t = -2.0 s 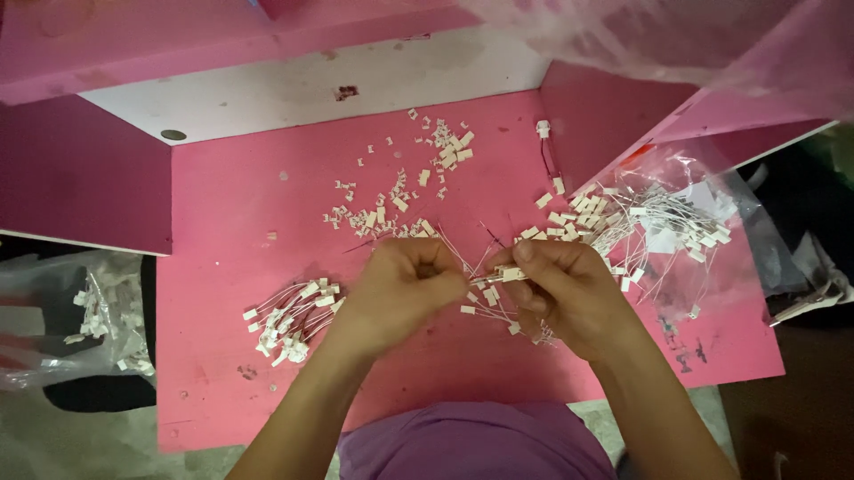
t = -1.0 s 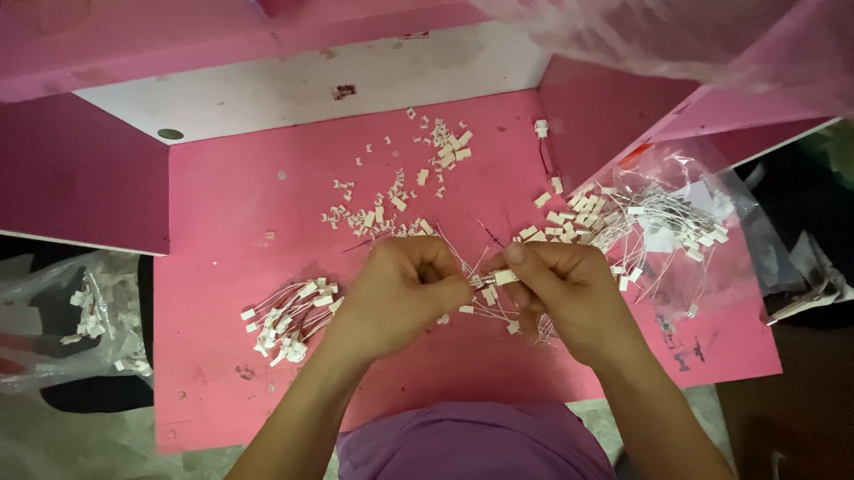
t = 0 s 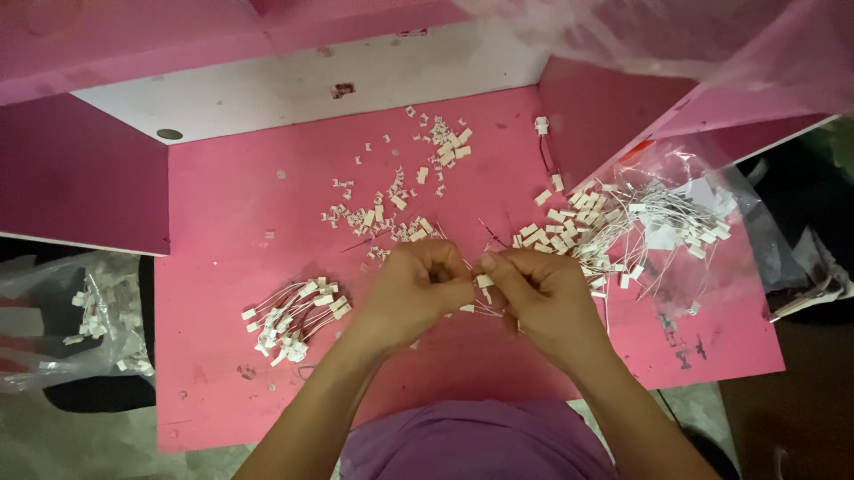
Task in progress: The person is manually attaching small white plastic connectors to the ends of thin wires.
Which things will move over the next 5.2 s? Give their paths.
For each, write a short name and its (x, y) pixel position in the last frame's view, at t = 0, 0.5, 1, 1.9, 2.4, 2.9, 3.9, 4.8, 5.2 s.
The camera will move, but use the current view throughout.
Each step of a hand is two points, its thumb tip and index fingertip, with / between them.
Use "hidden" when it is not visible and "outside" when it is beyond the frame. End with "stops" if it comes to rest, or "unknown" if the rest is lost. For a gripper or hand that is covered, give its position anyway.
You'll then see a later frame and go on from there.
white connector with wire leads: (483, 281) (478, 283) (483, 281) (489, 349) (527, 298) (514, 295) (495, 287) stops
left hand: (468, 288)/(456, 291) (467, 288)/(455, 295) (466, 278)/(457, 288) (379, 267)/(372, 268) (379, 266)/(380, 265) (403, 267)/(401, 261) (478, 288)/(484, 279) (482, 300)/(488, 277) (482, 306)/(487, 285)
right hand: (489, 260)/(483, 286) (482, 263)/(475, 280) (494, 259)/(477, 285) (497, 325)/(486, 316) (514, 302)/(507, 296) (528, 282)/(516, 283) (497, 284)/(490, 298) (511, 287)/(500, 277) (506, 291)/(507, 295)

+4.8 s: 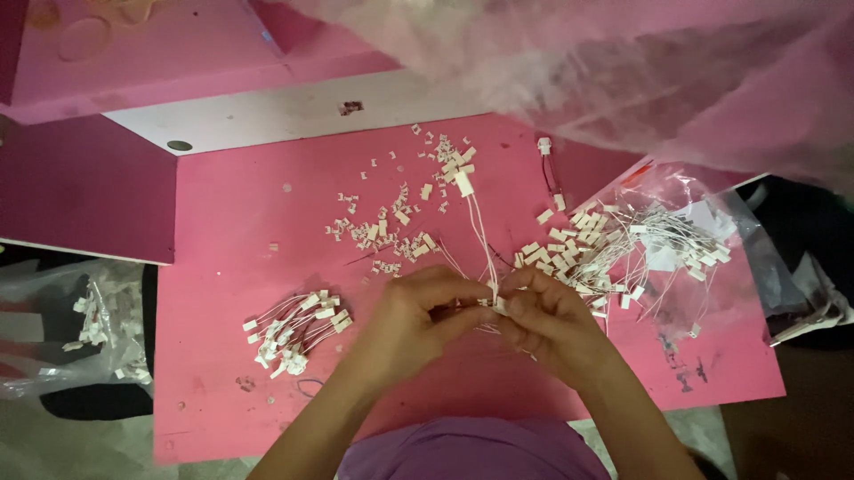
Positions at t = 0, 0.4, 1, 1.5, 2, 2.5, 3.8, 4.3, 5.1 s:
white connector with wire leads: (496, 296) (492, 300) (476, 329) (517, 306) (477, 298) (482, 304) hidden hidden hidden
red and black wire with white plug: (546, 167) (546, 167) (546, 167) (546, 167) (546, 167) (546, 167) (546, 167) (552, 174) (410, 303)
left hand: (484, 316)/(491, 293) (484, 322)/(489, 301) (465, 353)/(475, 336) (400, 266)/(399, 264) (461, 290)/(467, 275) (471, 310)/(478, 287) (355, 315)/(357, 302) (321, 319)/(321, 303) (421, 318)/(431, 319)
right hand: (513, 302)/(503, 292) (508, 307)/(509, 310) (487, 326)/(488, 328) (528, 309)/(525, 304) (472, 299)/(464, 294) (498, 294)/(488, 291) (499, 239)/(506, 230) (542, 193)/(547, 205) (467, 287)/(454, 275)

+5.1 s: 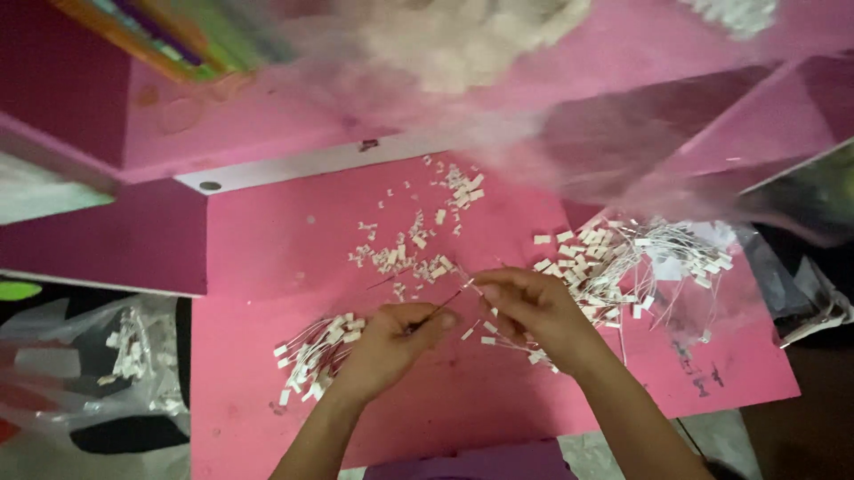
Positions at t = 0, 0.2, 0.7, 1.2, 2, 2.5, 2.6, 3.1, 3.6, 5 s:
red and black wire with white plug: (442, 307) (431, 326) (389, 324) (390, 339) (404, 347) (401, 346) (408, 337) (413, 345) (415, 350) (434, 340)
white connector housing: hidden hidden hidden hidden (477, 317) (461, 323) (468, 318) (482, 316) stops
left hand: (447, 324)/(455, 325) (444, 331)/(455, 338) (418, 334)/(427, 323) (411, 343)/(404, 348) (441, 343)/(427, 350) (436, 335)/(424, 343) (441, 335)/(433, 338) (437, 338)/(427, 333) (442, 347)/(431, 340) (430, 318)/(438, 316)
right hand: (487, 293)/(472, 284) (477, 308)/(469, 308) (513, 292)/(504, 280) (510, 303)/(514, 293) (485, 326)/(476, 304) (468, 328)/(462, 310) (477, 327)/(471, 307) (492, 323)/(487, 306) (488, 322)/(483, 304) (486, 327)/(482, 313)

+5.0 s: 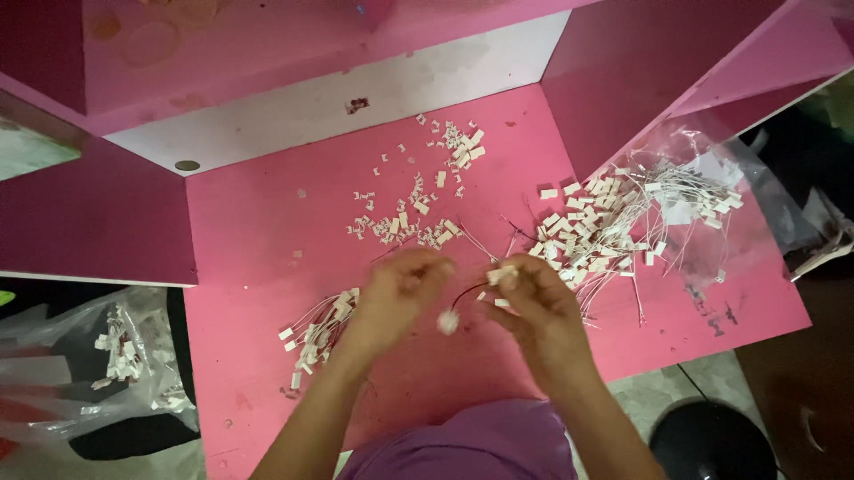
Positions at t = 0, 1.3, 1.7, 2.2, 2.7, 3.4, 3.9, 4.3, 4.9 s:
red and black wire with white plug: (462, 296) (448, 336) (456, 306) (451, 305) (456, 312) (481, 353) (465, 348) (529, 400) (514, 366)
white connector housing: (502, 275) (485, 315) (483, 306) (487, 296) (488, 303) (502, 345) (489, 332) (526, 347) (536, 336)
white wire pair with plug: (504, 265) (504, 265) (504, 265) (504, 265) (504, 265) (504, 265) (504, 259) (513, 285) (493, 306)
left hand: (448, 277)/(456, 275) (474, 310)/(485, 281) (470, 304)/(474, 280) (470, 309)/(473, 285) (472, 315)/(474, 292) (477, 290)/(470, 285) (475, 290)/(483, 285) (479, 277)/(495, 285) (498, 281)/(503, 280)
right hand: (509, 281)/(503, 268) (492, 301)/(485, 308) (492, 292)/(482, 300) (504, 289)/(503, 297) (505, 295)/(507, 302) (510, 331)/(505, 334) (490, 307)/(477, 306) (519, 315)/(508, 333) (525, 310)/(510, 303)

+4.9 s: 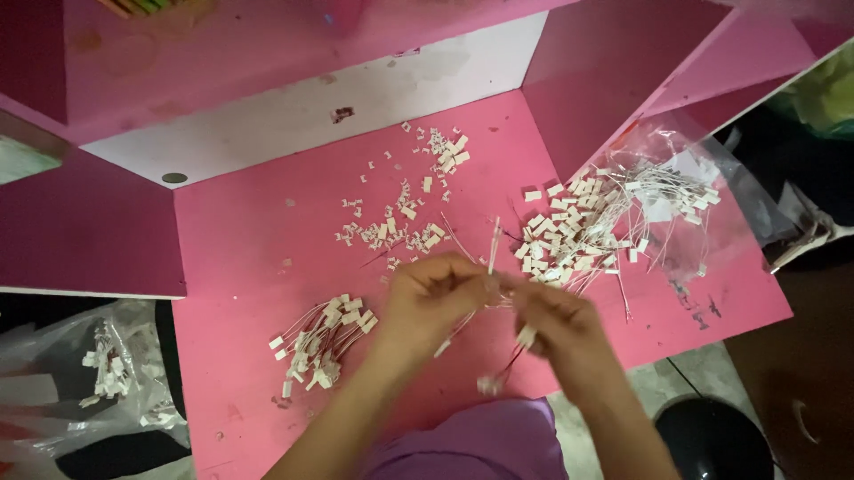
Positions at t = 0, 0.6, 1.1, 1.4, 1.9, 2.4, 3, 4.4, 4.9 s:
red and black wire with white plug: (507, 367) (508, 350) (492, 349) (489, 328) hidden hidden hidden (437, 334) (441, 337)
white connector housing: (527, 336) (530, 322) (522, 323) (523, 303) (512, 307) (498, 315) (487, 313) (464, 319) (472, 325)
white wire pair with plug: (474, 307) (466, 358) (446, 373) (428, 388) (424, 394) (425, 398) (415, 392) (445, 316) (461, 326)
left hand: (486, 283)/(491, 282) (502, 309)/(511, 313) (490, 305)/(495, 315) (478, 313)/(481, 322) (481, 324)/(475, 336) (487, 319)/(478, 332) (478, 320)/(473, 329) (444, 290)/(445, 282) (455, 313)/(459, 293)
right hand: (516, 311)/(501, 305) (527, 282)/(512, 283) (522, 285)/(507, 287) (535, 271)/(509, 286) (522, 280)/(504, 296) (497, 289)/(487, 303) (491, 288)/(478, 302) (463, 306)/(451, 305) (472, 307)/(458, 311)

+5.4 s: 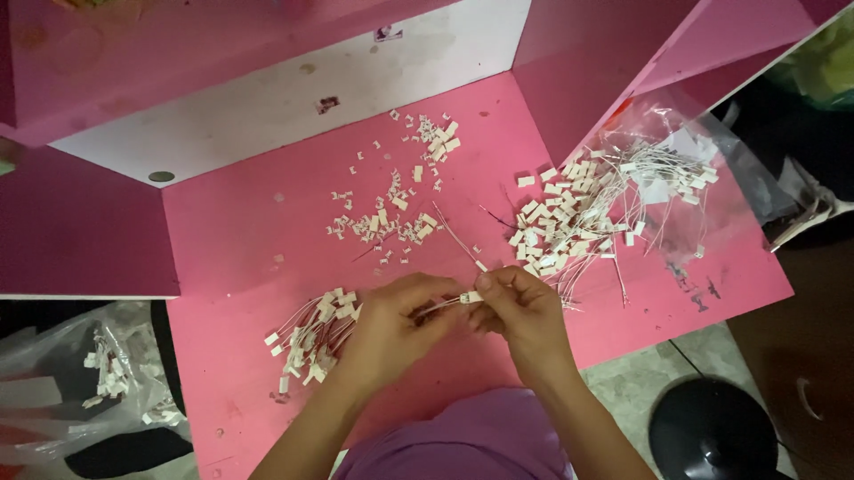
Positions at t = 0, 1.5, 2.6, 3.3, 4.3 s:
red and black wire with white plug: (498, 219) (498, 219) (458, 293) (458, 298) (405, 292)
left hand: (458, 314)/(460, 288) (330, 322)/(318, 312) (465, 271)/(482, 265) (478, 291)/(486, 285) (421, 287)/(421, 300)
right hand: (486, 283)/(479, 287) (526, 234)/(534, 233) (475, 320)/(466, 341) (505, 274)/(493, 268) (527, 252)/(522, 247)

